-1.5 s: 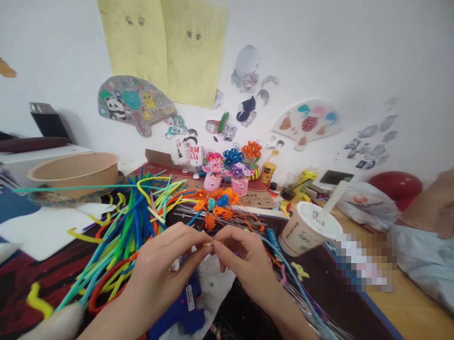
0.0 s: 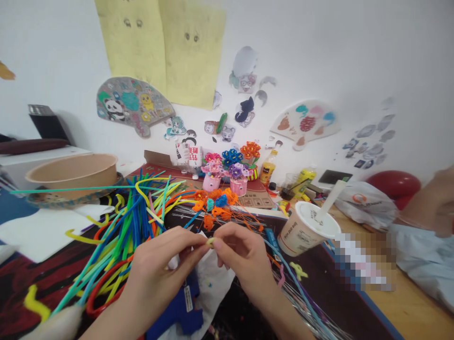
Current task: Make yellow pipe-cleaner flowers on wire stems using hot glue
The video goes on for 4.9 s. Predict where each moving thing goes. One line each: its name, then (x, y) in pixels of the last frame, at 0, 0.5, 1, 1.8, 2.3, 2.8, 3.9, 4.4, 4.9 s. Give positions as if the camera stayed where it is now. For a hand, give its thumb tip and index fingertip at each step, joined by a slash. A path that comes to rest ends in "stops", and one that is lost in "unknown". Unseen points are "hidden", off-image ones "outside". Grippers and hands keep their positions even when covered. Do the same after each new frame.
small yellow pipe-cleaner petal: (210, 243) (210, 245) (209, 239) (208, 243) (209, 239) (207, 241) hidden hidden (204, 228)
left hand: (206, 247)/(208, 252) (208, 247)/(208, 259) (206, 242)/(205, 240) (205, 245)/(211, 248) (206, 242)/(206, 245) (204, 241)/(206, 252) unknown

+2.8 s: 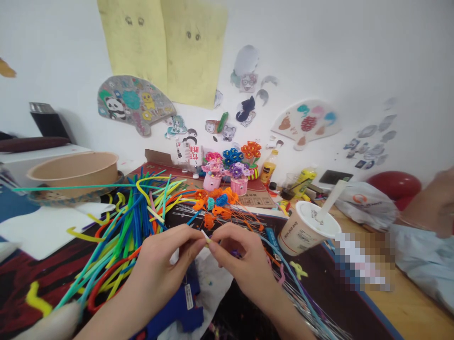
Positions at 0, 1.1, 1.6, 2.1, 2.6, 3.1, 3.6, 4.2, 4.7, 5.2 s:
small yellow pipe-cleaner petal: (207, 240) hidden hidden (205, 226) (212, 225) (213, 235) (210, 234) (211, 234) (210, 233) (213, 229)

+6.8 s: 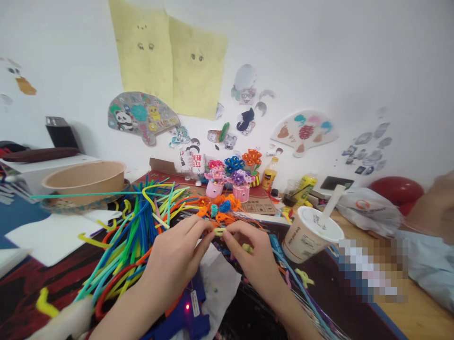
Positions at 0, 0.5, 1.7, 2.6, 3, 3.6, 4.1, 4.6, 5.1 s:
small yellow pipe-cleaner petal: (219, 231) (216, 236) (218, 237) (218, 237) (218, 241) (220, 238) (221, 241) (223, 245) (225, 243)
left hand: (213, 234)/(212, 236) (212, 236)/(212, 244) (217, 238)/(219, 241) (217, 239)/(217, 241) (217, 243)/(218, 251) (220, 241)/(217, 248) (219, 241)/(216, 252) (219, 246)/(222, 257) (219, 242)/(219, 251)
right hand: (223, 235)/(221, 243) (218, 238)/(219, 244) (221, 238)/(222, 244) (221, 237)/(220, 244) (219, 239)/(220, 249) (224, 239)/(225, 247) (221, 241)/(223, 254) (222, 244)/(225, 257) (226, 244)/(225, 255)

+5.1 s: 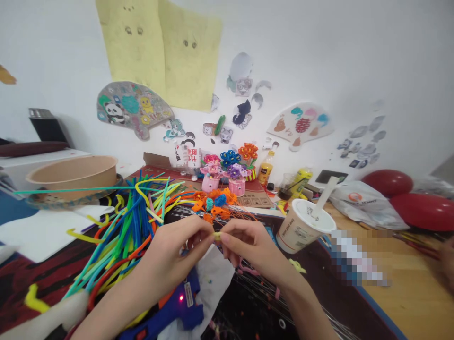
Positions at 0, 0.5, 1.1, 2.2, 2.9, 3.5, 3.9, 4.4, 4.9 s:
left hand: (212, 235)/(211, 244) (209, 243)/(217, 246) (210, 256)/(217, 257) (216, 235)/(214, 244) (214, 233)/(212, 246) (216, 237)/(216, 246) (212, 240)/(213, 249) (208, 237)/(212, 245) (209, 238)/(213, 247)
right hand: (218, 236)/(218, 248) (218, 235)/(222, 249) (214, 242)/(224, 254) (217, 239)/(212, 238) (215, 242)/(215, 242) (214, 242)/(216, 248) (213, 242)/(218, 252) (214, 237)/(215, 244) (219, 243)/(214, 249)

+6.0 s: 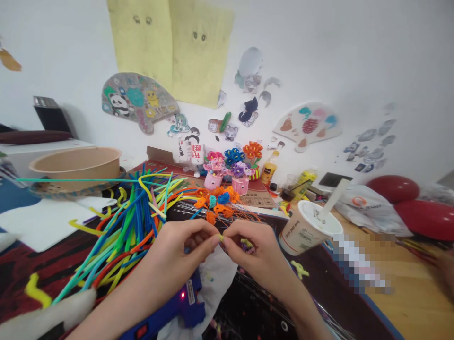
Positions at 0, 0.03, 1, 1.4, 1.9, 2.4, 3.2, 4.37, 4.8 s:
small yellow pipe-cleaner petal: (221, 238) (221, 238) (223, 228) (224, 232) (224, 237) (224, 235) (222, 230) (218, 232) (217, 234)
left hand: (221, 238)/(223, 248) (222, 239)/(224, 248) (214, 231)/(216, 239) (222, 234)/(220, 247) (226, 238)/(224, 250) (224, 239)/(220, 252) (222, 236)/(213, 241) (220, 234)/(217, 242) (213, 236)/(216, 245)
right hand: (223, 242)/(222, 254) (223, 241)/(222, 255) (228, 230)/(227, 235) (225, 237)/(226, 241) (225, 241)/(226, 249) (222, 242)/(224, 249) (227, 231)/(222, 241) (220, 240)/(220, 245) (220, 239)/(219, 247)

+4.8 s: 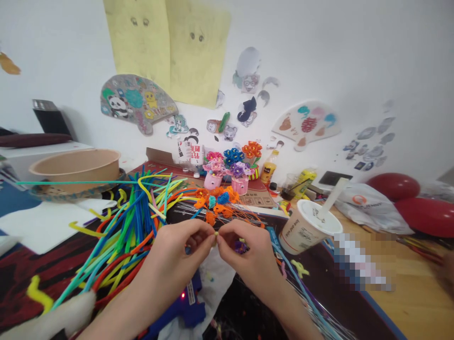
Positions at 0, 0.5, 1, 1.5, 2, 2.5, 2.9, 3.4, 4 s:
left hand: (213, 237)/(216, 246) (210, 243)/(215, 249) (215, 239)/(217, 249) (221, 241)/(221, 248) (219, 237)/(219, 246) (219, 233)/(217, 240) (219, 238)/(217, 249) (215, 239)/(218, 249) (219, 237)/(217, 246)

